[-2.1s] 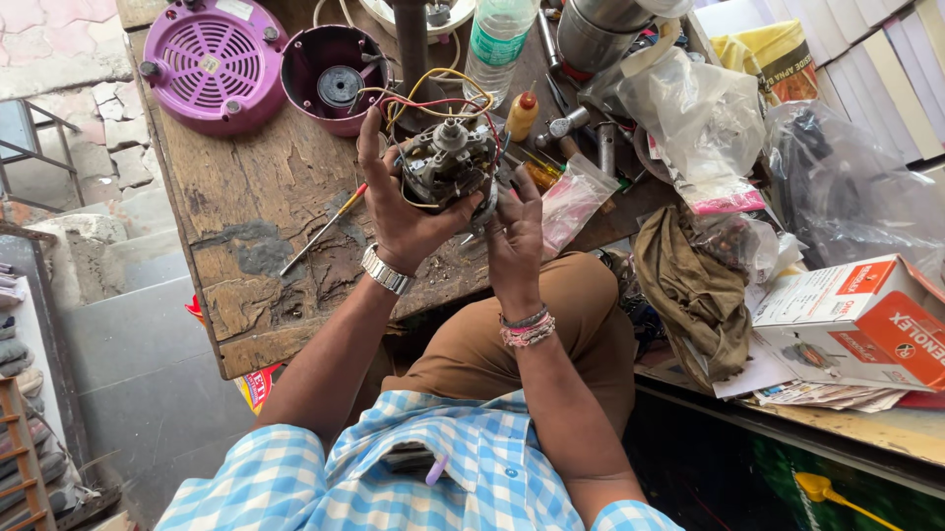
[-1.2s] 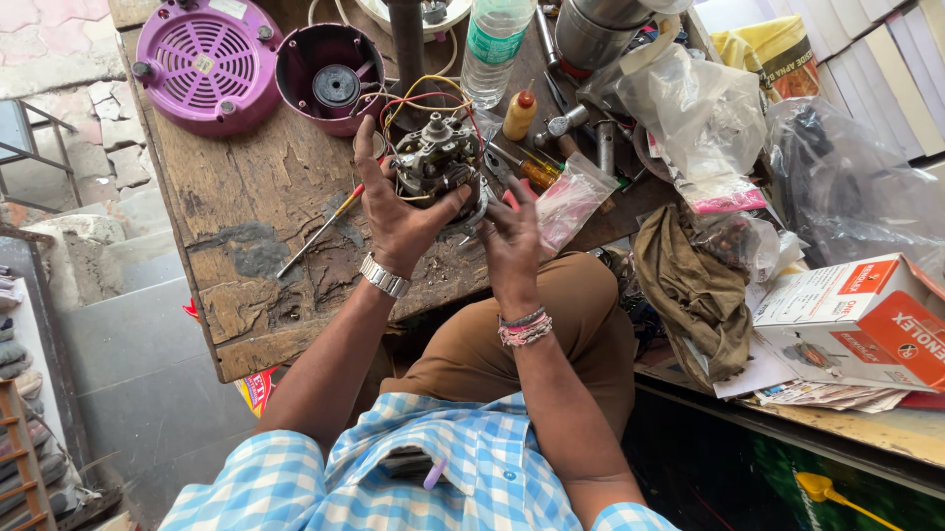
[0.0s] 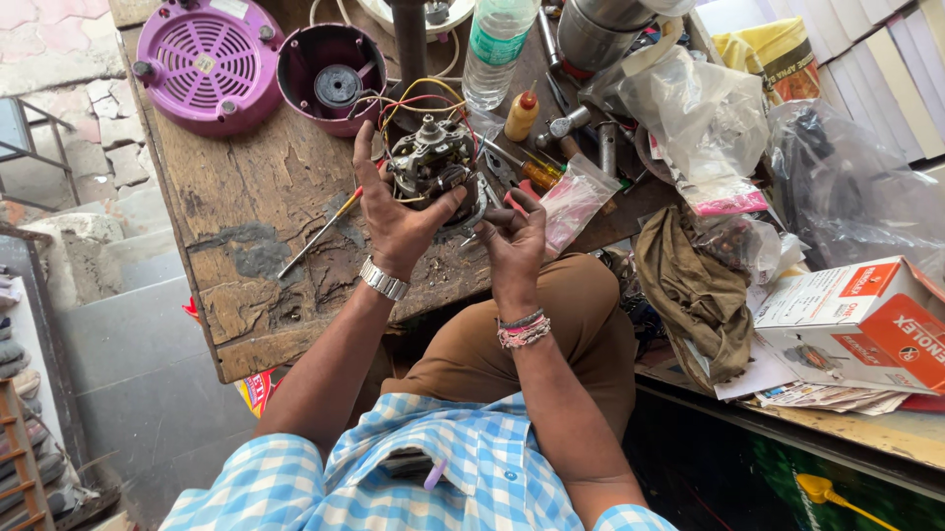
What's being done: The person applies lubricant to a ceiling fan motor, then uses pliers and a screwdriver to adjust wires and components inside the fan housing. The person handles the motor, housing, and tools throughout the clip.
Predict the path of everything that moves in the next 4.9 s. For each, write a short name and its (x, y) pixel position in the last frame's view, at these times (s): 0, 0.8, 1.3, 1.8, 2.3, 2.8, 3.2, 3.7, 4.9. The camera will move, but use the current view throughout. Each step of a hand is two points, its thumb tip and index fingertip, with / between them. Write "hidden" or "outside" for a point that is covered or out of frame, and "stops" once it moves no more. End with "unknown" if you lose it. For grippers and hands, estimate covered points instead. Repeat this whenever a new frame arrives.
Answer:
electric motor with wires: (434, 164) (428, 164) (411, 146) (418, 148) (426, 153) (421, 161) (402, 184) (396, 184) (410, 177)
yellow oil bottle with red cap: (521, 117) (521, 117) (521, 117) (521, 117) (521, 117) (521, 117) (516, 114) (508, 111) (488, 189)
left hand: (460, 192)/(363, 117) (456, 192)/(363, 122) (407, 157)/(340, 112) (421, 163)/(352, 111) (435, 174)/(365, 112) (407, 163)/(361, 129) (361, 162)/(382, 158) (361, 167)/(387, 165) (373, 154)/(401, 156)
right hand: (475, 217)/(510, 185) (478, 220)/(507, 197) (456, 235)/(461, 215) (485, 219)/(459, 242) (493, 218)/(458, 249) (512, 200)/(479, 227) (509, 130)/(551, 88) (496, 126)/(529, 98) (489, 210)/(537, 166)

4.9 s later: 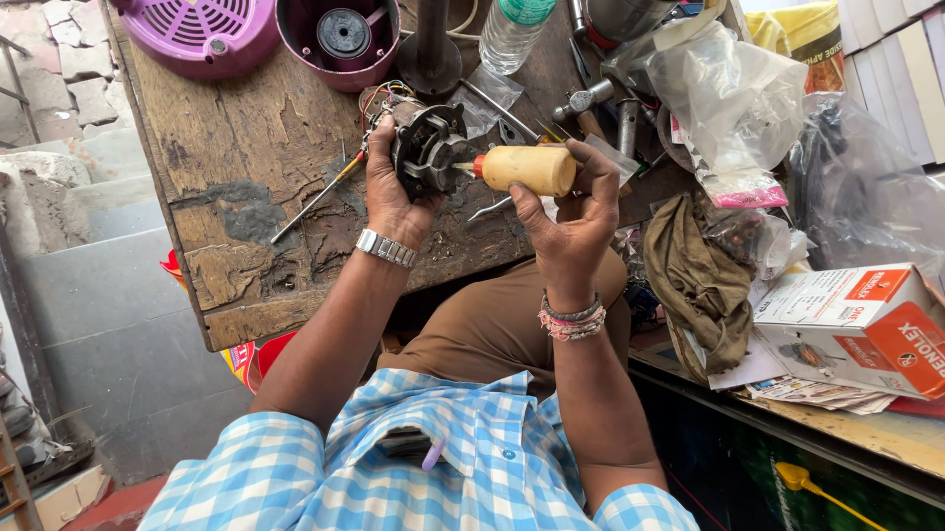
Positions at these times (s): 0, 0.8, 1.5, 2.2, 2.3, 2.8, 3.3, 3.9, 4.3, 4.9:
electric motor with wires: (424, 145) (426, 145) (425, 143) (413, 89) (417, 88) (419, 125) (407, 138) (333, 152) (332, 145) (477, 145)
yellow oil bottle with red cap: (524, 170) (535, 169) (612, 119) (541, 79) stops
clear pouch with pink contents: (614, 161) (614, 161) (614, 161) (614, 161) (614, 161) (614, 161) (614, 161) (578, 189) (652, 82) (640, 91)
left hand: (386, 117)/(415, 120) (389, 119)/(415, 120) (388, 117)/(411, 120) (442, 134)/(336, 55) (446, 136)/(345, 65) (451, 165)/(345, 66) (432, 178)/(331, 87) (355, 181)/(243, 110) (358, 176)/(249, 106) (476, 197)/(445, 64)
right hand: (514, 189)/(569, 145) (528, 189)/(583, 143) (613, 134)/(635, 122) (537, 131)/(537, 129) (489, 179)/(474, 168) (460, 191)/(446, 220) (444, 192)/(444, 234) (559, 220)/(591, 208) (656, 104)/(690, 74) (467, 204)/(479, 152)

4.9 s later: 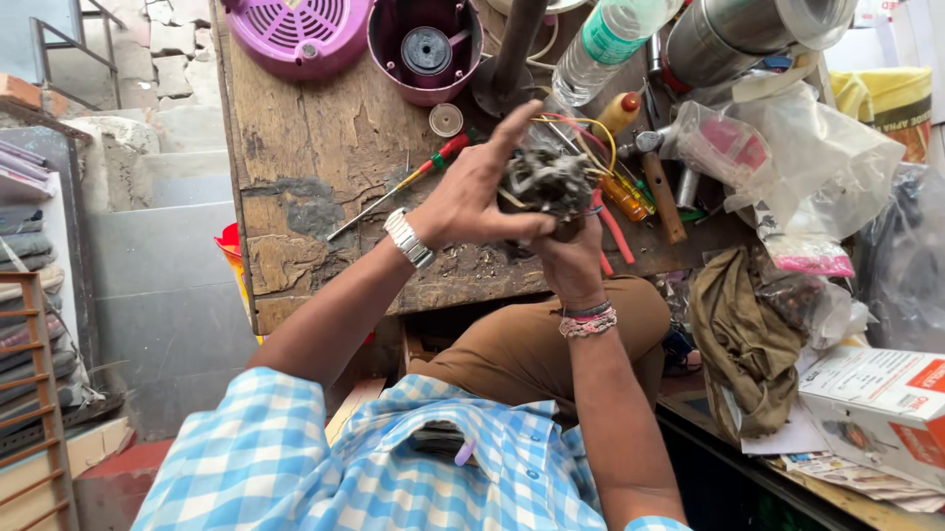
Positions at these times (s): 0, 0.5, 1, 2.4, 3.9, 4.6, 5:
electric motor with wires: (549, 183) (614, 206) (623, 210) (538, 178) stops
dark purple plastic cup housing: (424, 46) (423, 51) (412, 138) (532, 188) stops
red and green screwdriver: (403, 184) (403, 184) (403, 184) (403, 184) (409, 239) (605, 186) (593, 187)
left hand: (538, 230)/(529, 102) (420, 94)/(392, 41) (384, 199)/(359, 162) (469, 224)/(462, 171) (375, 249)/(371, 249) (360, 76)/(356, 67) (453, 19)/(433, 2)
right hand: (526, 234)/(546, 185) (608, 235)/(623, 213) (610, 237)/(626, 215) (535, 225)/(603, 167) (510, 320)/(518, 302) (613, 228)/(635, 208) (615, 223)/(629, 205)

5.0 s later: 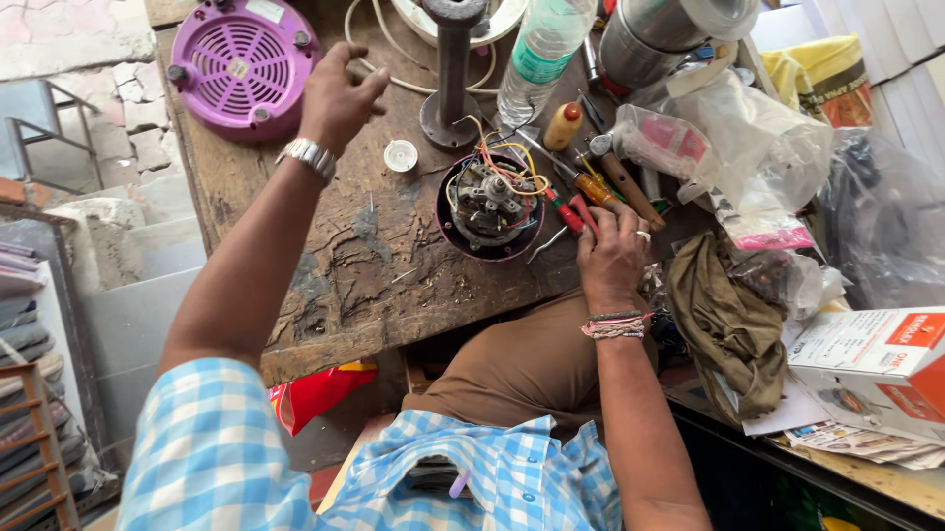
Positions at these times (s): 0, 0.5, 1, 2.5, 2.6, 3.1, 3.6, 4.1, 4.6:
white plastic housing with cord: (464, 16) (461, 24) (270, 24) (342, 226) (333, 213) (347, 180) (343, 234) stops
red-handled pliers: (579, 208) (579, 208) (579, 208) (579, 208) (579, 208) (579, 208) (587, 219) (603, 237) (407, 336)
left hand: (392, 65)/(372, 52) outside outside (377, 303)/(373, 294) (352, 260)/(342, 240) (319, 175)/(309, 147) (364, 324)/(371, 312) (493, 378)/(496, 348) (452, 363)/(464, 328)
right hand: (584, 230)/(593, 211) (582, 220)/(582, 209) (587, 216)/(590, 208) (479, 307)/(483, 290) (480, 307)/(482, 290) (471, 312)/(471, 298) (596, 249)/(614, 226) (641, 246)/(620, 256) (522, 334)/(521, 327)

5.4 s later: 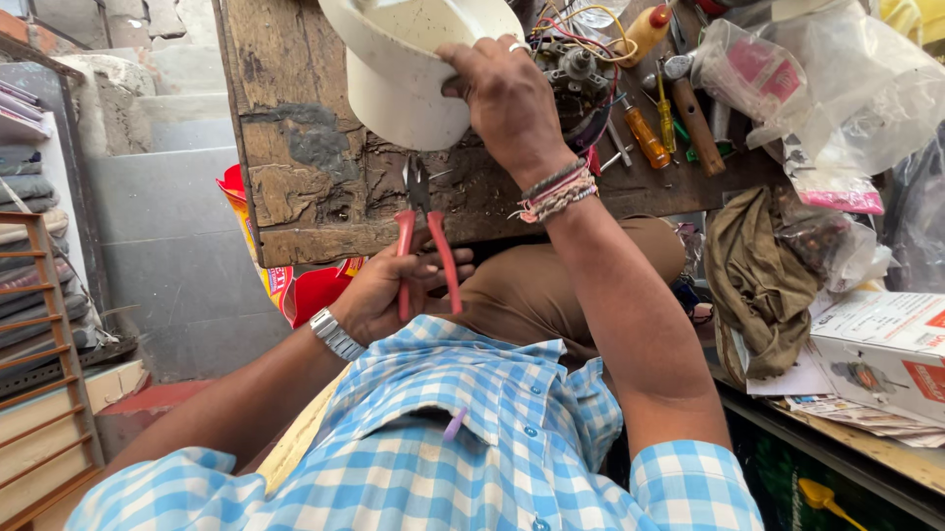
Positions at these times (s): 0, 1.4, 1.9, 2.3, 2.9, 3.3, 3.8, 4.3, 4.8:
white plastic housing with cord: (419, 59) (403, 96) stops
red-handled pliers: (421, 226) (434, 249) (442, 246) (446, 247) (454, 246) (453, 247) (467, 247) (472, 231) (472, 231)
orange-handled screwdriver: (642, 134) (642, 134) (642, 134) (662, 153) (685, 186) (667, 185) (669, 188) (618, 278) (587, 292)
left hand: (432, 264)/(442, 222) (435, 284)/(454, 269) (463, 278)/(473, 275) (467, 276)/(479, 280) (465, 279)/(472, 275) (470, 276)/(482, 277) (489, 264)/(479, 252) (511, 286)/(509, 258) (455, 170)/(463, 144)
right hand: (458, 76)/(444, 52) (633, 167)/(645, 144) (649, 149)/(659, 121) (660, 168)/(675, 149) (696, 190)/(691, 187) (662, 190)/(675, 181) (665, 194)/(681, 185) (613, 292)/(622, 274) (571, 308)/(582, 280)

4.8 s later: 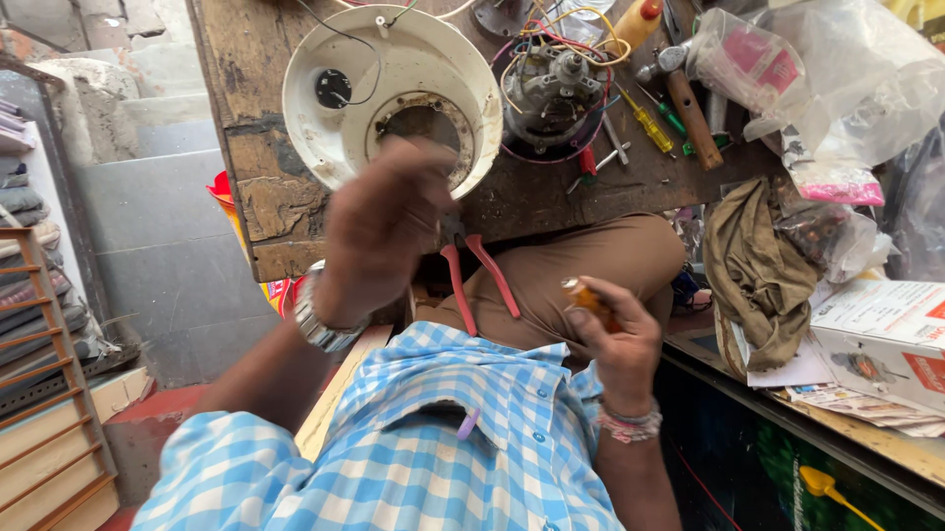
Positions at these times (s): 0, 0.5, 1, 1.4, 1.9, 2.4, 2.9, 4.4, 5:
red-handled pliers: (465, 254) (465, 254) (465, 254) (465, 254) (465, 254) (465, 254) (465, 254) (442, 239) (444, 225)
orange-handled screwdriver: (588, 298) (602, 303) (561, 316) (597, 305) (562, 312) (605, 299) (700, 271) (411, 104) (420, 115)
left hand: (449, 193)/(456, 166) (461, 296)/(486, 273) (487, 321)/(511, 301) (477, 293)/(486, 273) (501, 317)/(521, 291) (510, 304)/(516, 286) (418, 263)/(422, 266) (491, 242)/(497, 250) (489, 242)/(497, 246)
right hand: (572, 313)/(582, 283) (591, 318)/(603, 281) (558, 335)/(561, 295) (586, 323)/(596, 282) (554, 329)/(561, 294) (630, 308)/(646, 270) (721, 272)/(767, 251) (454, 167)/(463, 98) (445, 176)/(446, 109)

